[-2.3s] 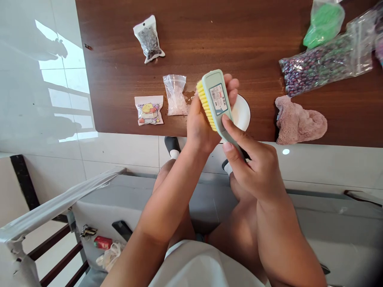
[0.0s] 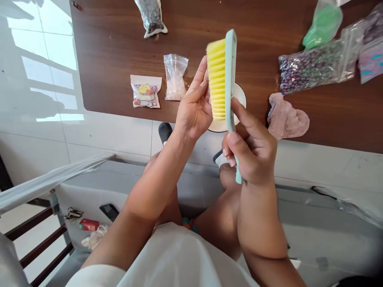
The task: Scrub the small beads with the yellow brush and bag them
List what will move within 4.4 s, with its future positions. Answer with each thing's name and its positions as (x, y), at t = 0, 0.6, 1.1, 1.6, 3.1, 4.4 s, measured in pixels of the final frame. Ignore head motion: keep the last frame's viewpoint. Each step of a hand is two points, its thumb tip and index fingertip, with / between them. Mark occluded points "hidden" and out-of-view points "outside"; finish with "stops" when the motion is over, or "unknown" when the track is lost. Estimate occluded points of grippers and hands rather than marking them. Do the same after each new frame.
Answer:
yellow-bristled scrub brush: (226, 94) (219, 101) (206, 107) (227, 98) (212, 114) (249, 101)
left hand: (200, 87)/(209, 59) (197, 71)/(223, 43) (190, 69)/(219, 46) (199, 83)/(205, 66) (195, 70)/(221, 48) (196, 72)/(222, 54)
right hand: (228, 133)/(226, 102) (221, 135)/(220, 108) (216, 137)/(211, 111) (228, 137)/(229, 106) (218, 137)/(217, 111) (239, 135)/(243, 102)

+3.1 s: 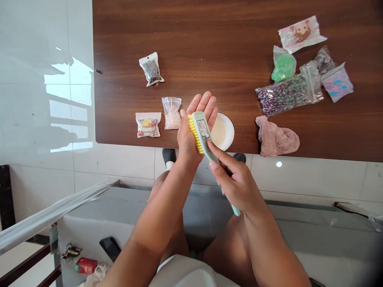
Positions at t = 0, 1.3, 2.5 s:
yellow-bristled scrub brush: (204, 142) (231, 131) (235, 114)
left hand: (186, 110)/(203, 95) (188, 110)/(206, 96) (203, 115)/(204, 111)
right hand: (212, 162)/(208, 139) (229, 159)/(227, 132) (243, 130)/(242, 129)

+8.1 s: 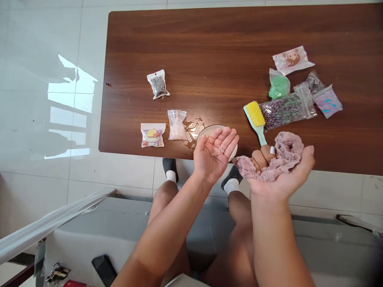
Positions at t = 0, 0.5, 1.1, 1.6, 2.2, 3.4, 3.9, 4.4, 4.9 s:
pink cloth: (278, 158) (286, 140) (256, 141) (227, 146) (252, 144) (287, 136) stops
handful of small pale beads: (217, 151) (220, 151) (229, 152) (227, 150) (225, 149) hidden hidden (255, 158) (260, 161)
left hand: (208, 134)/(220, 128) (212, 133)/(225, 127) (212, 133)/(239, 125) (210, 135)/(236, 125) (211, 136)/(235, 128) (220, 135)/(252, 132) unknown
right hand: (313, 143)/(283, 158) (295, 137)/(281, 135) (262, 139)/(256, 142) (222, 145)/(228, 152) (249, 141)/(251, 141) (261, 141)/(241, 131) (243, 147)/(240, 138) (262, 146)/(264, 141) (269, 148)/(270, 143)

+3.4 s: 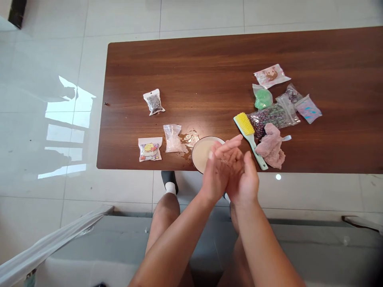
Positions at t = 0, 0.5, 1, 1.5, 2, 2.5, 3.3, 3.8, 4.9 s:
clear zip bag of pale pink beads: (173, 139) (173, 139) (174, 134) (168, 135) (195, 147) (234, 172) (235, 172) (236, 172) (215, 176)
handful of small pale beads: hidden hidden (248, 166) (253, 169) (251, 166) (268, 168) hidden hidden hidden
right hand: (250, 151)/(232, 142) (236, 157)/(233, 149) (253, 155)/(254, 150) (259, 156)/(260, 151) (258, 150)/(259, 149) (285, 150)/(285, 145) (274, 157)/(283, 143) (280, 168)/(284, 146) (224, 165)/(220, 158)

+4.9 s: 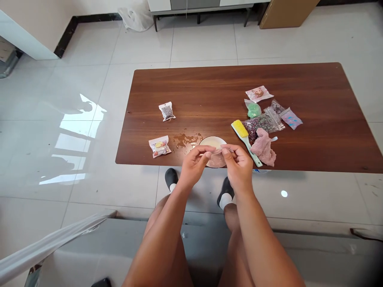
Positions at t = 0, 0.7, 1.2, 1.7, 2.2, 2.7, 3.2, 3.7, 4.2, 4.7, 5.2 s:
clear zip bag of pale pink beads: (217, 158) (206, 154) (205, 154) (208, 155) (205, 157) (197, 157) (181, 151) (179, 147) (171, 114) stops
left hand: (212, 153)/(212, 150) (205, 150)/(204, 154) (201, 150)/(201, 152) (200, 151)/(202, 154) (198, 152)/(197, 157) (189, 146)/(187, 153) (169, 139)/(170, 148) (170, 137)/(166, 138) (159, 110)/(159, 109) (193, 146)/(187, 140) (197, 143)/(199, 147)
right hand: (223, 149)/(220, 147) (208, 155)/(202, 148) (203, 155)/(198, 148) (203, 155)/(202, 144) (201, 157)/(199, 143) (202, 156)/(199, 143) (207, 152)/(205, 139) (210, 151)/(206, 142) (216, 149)/(212, 142) (234, 147)/(225, 140) (262, 104)/(257, 104)

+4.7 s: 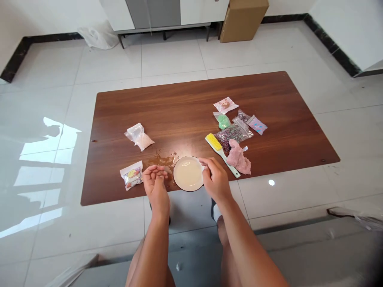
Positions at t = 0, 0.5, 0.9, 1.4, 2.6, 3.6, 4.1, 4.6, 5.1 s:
pink cartoon-girl pouch: (226, 104) (226, 104) (224, 104) (190, 180) (200, 175) (209, 199) (203, 179) (197, 174) (192, 172)
left hand: (164, 176)/(158, 170) (167, 172)/(171, 176) (167, 172)/(167, 169) (164, 167)/(182, 163) (191, 168)/(187, 159) (205, 189)/(203, 201) (201, 186)/(200, 196) (187, 166)/(189, 161) (192, 171)/(188, 157)
right hand: (207, 168)/(198, 161) (229, 116)/(225, 115) (233, 103)/(228, 101) (205, 178)/(188, 174) (203, 178)/(199, 166) (204, 194)/(195, 175) (204, 181)/(194, 170) (198, 167)/(193, 168) (191, 173)/(186, 159)

